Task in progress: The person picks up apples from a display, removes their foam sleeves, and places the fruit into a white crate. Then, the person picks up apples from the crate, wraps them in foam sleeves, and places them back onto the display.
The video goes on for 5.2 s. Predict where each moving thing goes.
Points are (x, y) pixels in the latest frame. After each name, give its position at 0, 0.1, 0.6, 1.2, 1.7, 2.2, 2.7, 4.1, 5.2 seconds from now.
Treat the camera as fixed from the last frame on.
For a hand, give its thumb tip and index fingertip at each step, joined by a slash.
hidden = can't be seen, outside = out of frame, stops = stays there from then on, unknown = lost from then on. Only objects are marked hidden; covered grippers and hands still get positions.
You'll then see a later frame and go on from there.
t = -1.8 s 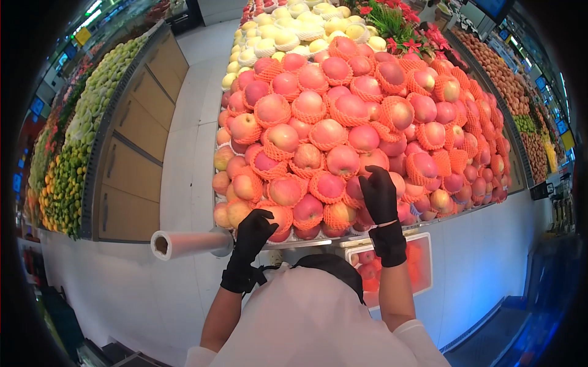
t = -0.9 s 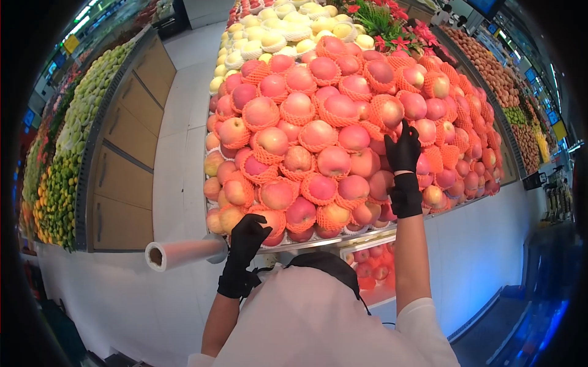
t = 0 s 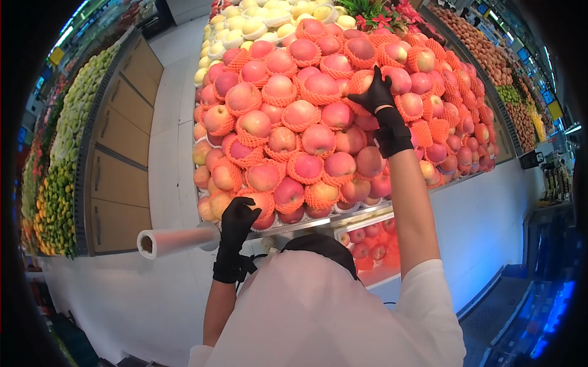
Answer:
red-yellow apple: (366, 83) (364, 82) (377, 98) (333, 171) (280, 196) (265, 199) (262, 208) (228, 227) (216, 243)
orange foam net sleeve: (354, 86) (353, 86) (364, 96) (322, 166) (274, 184) (260, 184) (259, 193) (258, 207) (268, 227)
left hand: (259, 212)/(253, 205) (260, 212)/(253, 204) (260, 213)/(254, 205) (259, 201)/(258, 192) (275, 197)/(275, 176) (267, 202)/(265, 177) (263, 212)/(257, 182) (254, 223)/(246, 193) (247, 228)/(248, 203)
right hand: (351, 96)/(376, 66) (350, 97)/(370, 67) (361, 106)/(385, 80) (317, 184)/(343, 145) (280, 209)/(300, 164) (275, 213)/(293, 166) (268, 222)/(291, 170) (274, 212)/(284, 193) (285, 218)/(293, 206)

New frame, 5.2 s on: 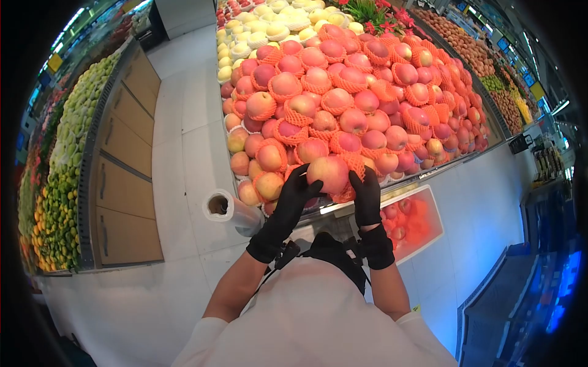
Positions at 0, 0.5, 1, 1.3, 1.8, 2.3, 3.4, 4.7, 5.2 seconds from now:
red-yellow apple: (327, 174) (334, 174) (323, 180) (323, 184) (309, 172) (314, 174) (330, 194) (374, 203) (398, 218)
orange foam net sleeve: (354, 171) (360, 168) (357, 171) (356, 171) (356, 177) (362, 187) (415, 238) hidden (421, 241)
left hand: (321, 184)/(315, 166) (315, 184)/(311, 168) (336, 202)/(314, 162) (334, 206)/(312, 163) (302, 175)/(314, 171) (297, 171)/(326, 178) (343, 213)/(340, 175) (391, 222)/(389, 189) (412, 235)/(412, 207)
right hand: (351, 174)/(353, 167) (353, 173)/(350, 166) (345, 184)/(349, 175) (348, 183)/(346, 175) (361, 177)/(359, 167) (367, 186)/(363, 180) (409, 233)/(413, 239) (420, 218)/(416, 211) (412, 228)/(413, 213)

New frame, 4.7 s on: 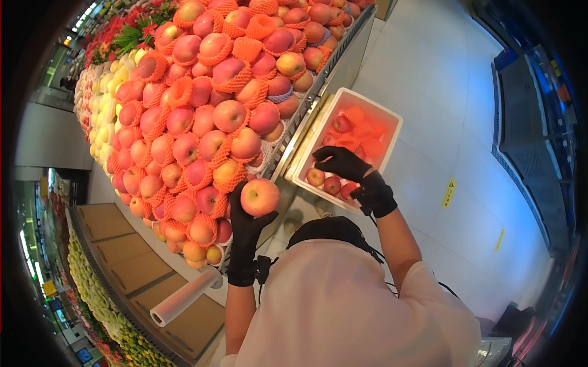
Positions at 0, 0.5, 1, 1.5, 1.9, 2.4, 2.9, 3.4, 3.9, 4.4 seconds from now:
red-yellow apple: (260, 197) (304, 182) (371, 143) (355, 179) stops
left hand: (276, 214)/(248, 185) (320, 199)/(295, 170) (267, 220)/(254, 208) (267, 225)/(256, 216) (267, 235)/(256, 226) (266, 242)/(256, 233) (261, 229)/(253, 221) (263, 225)/(260, 218) (250, 222)/(250, 217) (238, 233)/(242, 229)
right hand: (319, 168)/(316, 157) (307, 199)/(301, 176) (364, 152)/(376, 130) (350, 170)/(354, 163) (354, 175)/(354, 171) (353, 179)/(352, 174) (356, 144)/(357, 151) (354, 169)/(351, 165) (352, 164)/(351, 160) (349, 171)/(343, 161)

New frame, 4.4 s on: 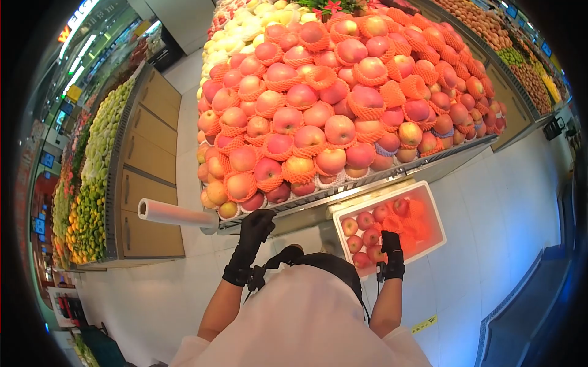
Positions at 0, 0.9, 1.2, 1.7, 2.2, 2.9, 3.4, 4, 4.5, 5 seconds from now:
orange foam net sleeve: (321, 77) (321, 77) (321, 77) (321, 77) (321, 77) (318, 77) (317, 83) (371, 167) (384, 200) hidden
left hand: (270, 215)/(274, 215) (229, 202)/(236, 200) (217, 202)/(223, 200) (210, 203)/(216, 202) (211, 193)/(217, 193) (204, 189)/(210, 187) (201, 191)/(208, 189) (219, 177)/(224, 176) (223, 172)/(229, 171) (213, 176)/(219, 176)
right hand: (377, 245)/(379, 235) (370, 238)/(370, 233) (367, 228)/(364, 223) (351, 213)/(346, 210) (335, 196)/(329, 194) (313, 98)/(321, 82) (318, 98)/(322, 91) (379, 174)/(379, 174) (393, 209)/(399, 203) (377, 185)/(380, 179)

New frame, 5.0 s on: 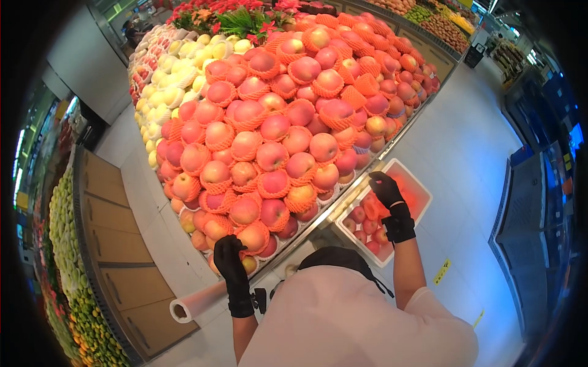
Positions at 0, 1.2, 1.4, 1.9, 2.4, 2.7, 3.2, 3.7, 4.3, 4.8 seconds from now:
pair of orange foam net sleeves: (360, 91) (360, 91) (358, 88) (373, 87) (385, 126) (384, 148) (395, 166) (388, 195) hidden hidden
left hand: (227, 241)/(233, 238) (224, 251)/(230, 249) (223, 254)/(227, 250) (222, 253)/(228, 249) (230, 240)/(237, 238) (237, 236)/(242, 233) (242, 233)/(246, 230) (243, 232)/(248, 230) (239, 240)/(244, 237) (232, 248)/(238, 245)
right hand: (371, 181)/(370, 175) (360, 108)/(363, 94) (355, 101)/(357, 90) (371, 95)/(377, 89) (388, 128)/(396, 125) (386, 153)/(394, 147) (398, 177)/(401, 168) (397, 183)/(402, 175) (382, 171)/(382, 168) (349, 146)/(361, 124)

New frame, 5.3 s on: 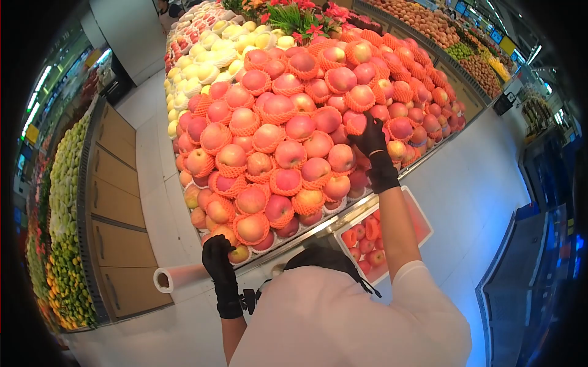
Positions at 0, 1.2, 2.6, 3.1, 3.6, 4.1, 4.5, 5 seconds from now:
pinkish-red apple: (356, 123) (286, 202) (261, 238) (254, 237) (259, 235) (252, 235) (253, 238) (237, 242)
orange foam net sleeve: (352, 131) (277, 216) (240, 237) (234, 230) (270, 230) (267, 233) (270, 238) (290, 248)
left hand: (215, 241)/(221, 239) (263, 226)/(267, 213) (243, 256)/(242, 240) (247, 258)/(231, 236) (241, 248)/(241, 233) (252, 254)/(237, 232) (251, 250)/(242, 231) (241, 252)/(239, 239)
right hand: (348, 136)/(367, 112) (280, 224)/(289, 185) (251, 260)/(264, 223) (246, 258)/(257, 221) (257, 255)/(265, 222) (259, 249)/(266, 220) (271, 244)/(276, 230) (294, 248)/(299, 237)

